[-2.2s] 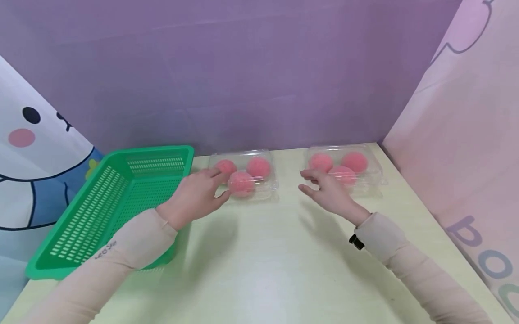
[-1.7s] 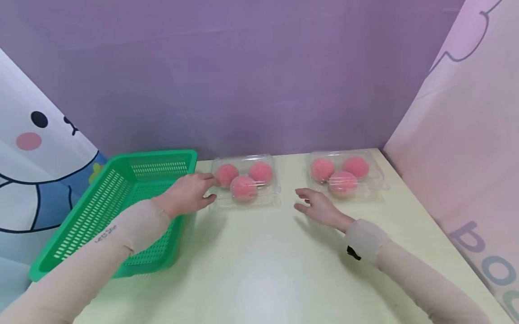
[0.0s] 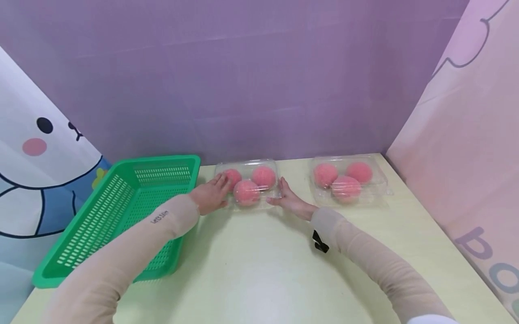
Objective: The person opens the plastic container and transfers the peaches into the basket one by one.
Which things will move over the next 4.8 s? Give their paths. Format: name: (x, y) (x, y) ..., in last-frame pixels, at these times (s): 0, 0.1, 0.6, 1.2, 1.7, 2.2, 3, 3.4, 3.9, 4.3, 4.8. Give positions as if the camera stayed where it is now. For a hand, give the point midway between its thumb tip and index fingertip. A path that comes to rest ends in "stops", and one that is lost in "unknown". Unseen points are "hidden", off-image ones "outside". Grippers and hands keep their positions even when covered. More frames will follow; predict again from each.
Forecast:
left hand: (227, 192) (227, 192) (225, 191) (224, 192) (228, 191) (246, 188) (266, 186) (268, 184) (269, 184) (266, 186) (264, 185)

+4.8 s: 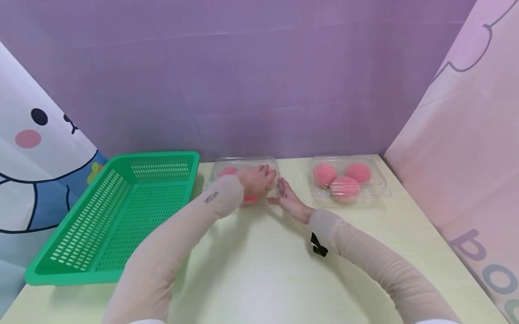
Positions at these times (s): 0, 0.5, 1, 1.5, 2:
left hand: (263, 183) (266, 183) (241, 178) (229, 172) (228, 164)

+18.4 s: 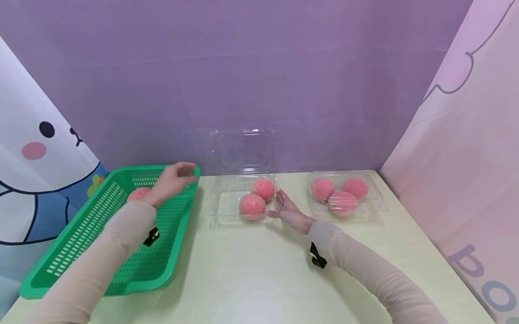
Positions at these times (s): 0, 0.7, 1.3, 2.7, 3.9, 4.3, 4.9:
left hand: (195, 172) (236, 188) (253, 191) (252, 204) (250, 206) (249, 202) (250, 197)

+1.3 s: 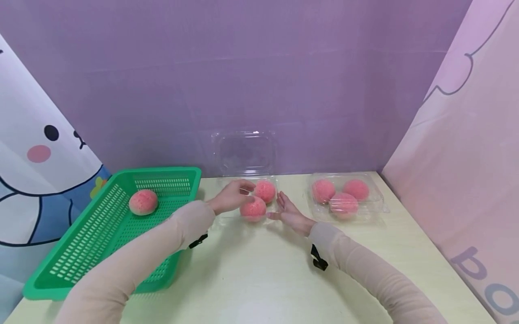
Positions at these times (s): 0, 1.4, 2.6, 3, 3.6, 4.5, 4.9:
pink peach: (253, 209) (254, 208) (252, 206) (252, 204) (251, 199) (247, 188) (251, 189)
left hand: (254, 193) (252, 206) (251, 208) (250, 204) (250, 199) (248, 189) (251, 189)

